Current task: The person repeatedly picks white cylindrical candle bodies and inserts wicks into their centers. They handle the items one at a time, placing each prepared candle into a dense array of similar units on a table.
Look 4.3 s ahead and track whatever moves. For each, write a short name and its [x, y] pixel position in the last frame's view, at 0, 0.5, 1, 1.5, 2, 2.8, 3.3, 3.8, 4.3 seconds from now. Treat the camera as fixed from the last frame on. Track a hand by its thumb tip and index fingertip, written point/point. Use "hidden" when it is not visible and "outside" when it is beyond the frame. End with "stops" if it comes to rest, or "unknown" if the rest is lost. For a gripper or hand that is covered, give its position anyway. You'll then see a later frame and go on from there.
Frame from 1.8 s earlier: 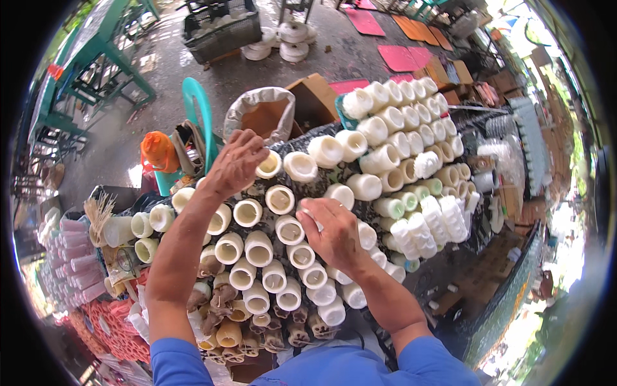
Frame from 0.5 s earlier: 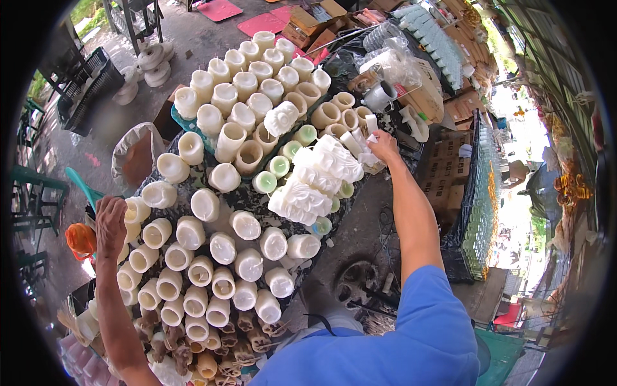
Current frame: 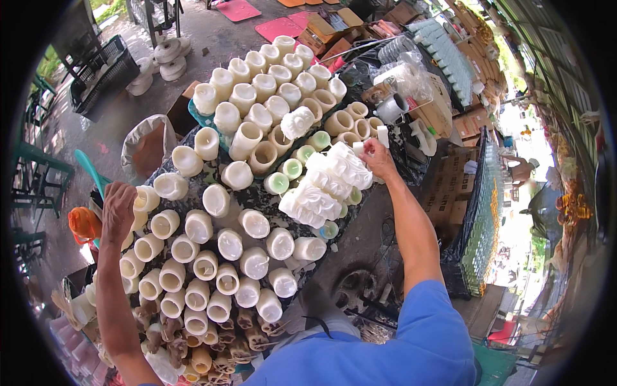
flat white wax slab: hidden hidden hidden [372, 144] [385, 157] [226, 208] [148, 200] [146, 197] [155, 204]
left hand: [134, 195]/[132, 193] [136, 197]/[134, 196] [135, 199]/[132, 198] [135, 197]/[133, 196] [136, 200]/[133, 198] [139, 199]/[140, 194] [143, 193]/[143, 190] [144, 191]/[145, 186] [141, 196]/[141, 191]
right hand: [361, 157]/[365, 145] [356, 154]/[358, 149] [354, 149]/[357, 149] [366, 154]/[372, 142] [385, 153]/[389, 147] [234, 206]/[227, 184] [155, 204]/[148, 195] [149, 201]/[145, 194] [168, 213]/[159, 205]

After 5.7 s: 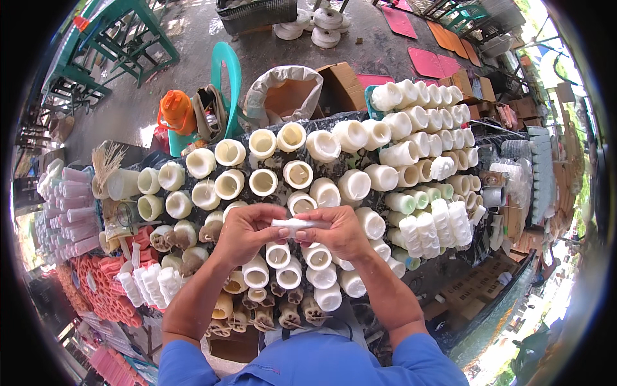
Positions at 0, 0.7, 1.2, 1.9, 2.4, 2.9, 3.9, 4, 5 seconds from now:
flat white wax slab: [297, 225] [311, 153] [301, 141] [290, 142] [308, 171] [327, 202] hidden hidden hidden
left hand: [285, 228]/[285, 218] [273, 135]/[277, 132] [292, 129]/[289, 128] [300, 134]/[302, 130] [296, 132]/[297, 129] [285, 138]/[282, 121] [312, 281]/[309, 273] [323, 299]/[321, 292] [366, 269]/[378, 271]
right hand: [298, 235]/[293, 215] [319, 165]/[324, 150] [303, 150]/[304, 133] [291, 148]/[293, 140] [293, 158]/[298, 150] [317, 203]/[320, 191] [394, 279]/[401, 272] [392, 277]/[399, 268] [378, 269]/[386, 260]

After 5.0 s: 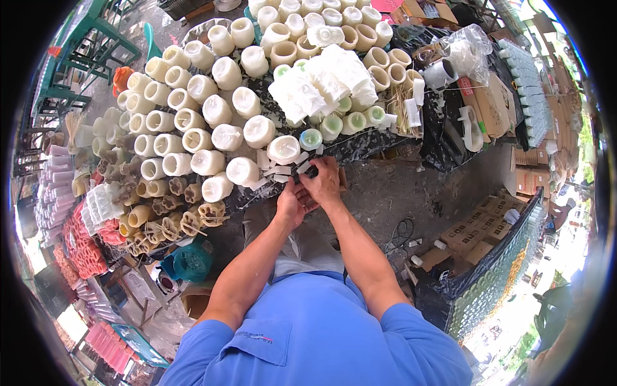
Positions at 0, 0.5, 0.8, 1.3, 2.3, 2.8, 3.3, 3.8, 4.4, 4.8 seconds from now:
small white wax stick: [282, 170] [282, 170] [282, 170] [282, 170] [285, 192] [276, 197] [266, 203] [230, 219] [150, 185] [167, 132]
handful of white wax pieces: [303, 167] [303, 167] [308, 166] [304, 165] [297, 163] [285, 171] [297, 191] [255, 226] [140, 171] [158, 136]
left hand: [289, 176]/[310, 182] [298, 185]/[305, 184] [289, 184]/[276, 181] [295, 180]/[277, 175] [285, 191]/[285, 192] [265, 194]/[251, 185] [267, 209]/[265, 208] [237, 215]/[242, 213] [163, 181]/[163, 178] [167, 134]/[165, 134]
right hand: [303, 175]/[310, 163] [303, 178]/[309, 170] [304, 172]/[316, 152] [294, 167]/[304, 148] [296, 168]/[302, 156] [286, 175]/[292, 165] [295, 190]/[293, 186] [259, 200]/[255, 209] [169, 167]/[172, 168] [186, 138]/[189, 140]

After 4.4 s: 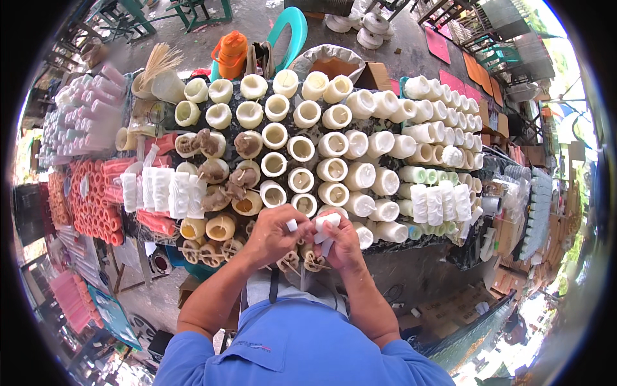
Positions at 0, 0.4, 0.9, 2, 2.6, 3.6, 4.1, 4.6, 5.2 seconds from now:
small white wax stick: [291, 225] [303, 165] [294, 153] [305, 138] [309, 135] [308, 137] [303, 144] [298, 156] [307, 160]
handful of white wax pieces: [326, 229] [338, 198] [318, 169] [301, 158] [315, 166] [313, 162] hidden hidden hidden
left hand: [310, 229]/[306, 224] [300, 165]/[295, 161] [285, 149]/[291, 148] [300, 145]/[295, 141] [303, 144]/[296, 137] [302, 146]/[294, 139] [297, 150]/[290, 145] [291, 165]/[289, 159] [283, 158]/[284, 145]
right hand: [326, 221]/[319, 217] [338, 193]/[337, 194] [313, 170]/[317, 166] [298, 165]/[305, 152] [299, 166]/[308, 154] [307, 166]/[310, 164] [303, 159]/[312, 149] [296, 172]/[304, 157] [306, 171]/[314, 160]

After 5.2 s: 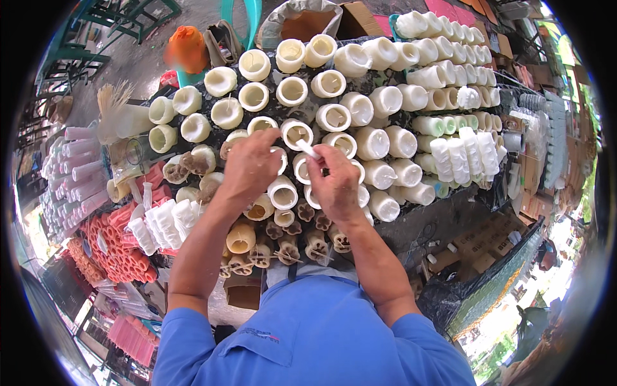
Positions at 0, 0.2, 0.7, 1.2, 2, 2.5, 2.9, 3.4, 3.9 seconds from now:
small white wax stick: [307, 149] [325, 143] [320, 142] [299, 136] [299, 132] [294, 132] [290, 132] [302, 126] [290, 196]
left hand: [280, 153]/[276, 137] [298, 141]/[296, 138] [302, 137]/[298, 137] [293, 148]/[293, 145] [295, 148]/[294, 144] [292, 147]/[292, 144] [289, 145]/[288, 144] [292, 142]/[290, 132] [301, 199]/[301, 183]
right hand: [310, 160]/[315, 147] [325, 151]/[331, 139] [320, 152]/[326, 138] [305, 145]/[303, 134] [305, 141]/[303, 136] [302, 140]/[301, 135] [301, 139]/[295, 130] [307, 135]/[305, 125] [303, 208]/[296, 192]

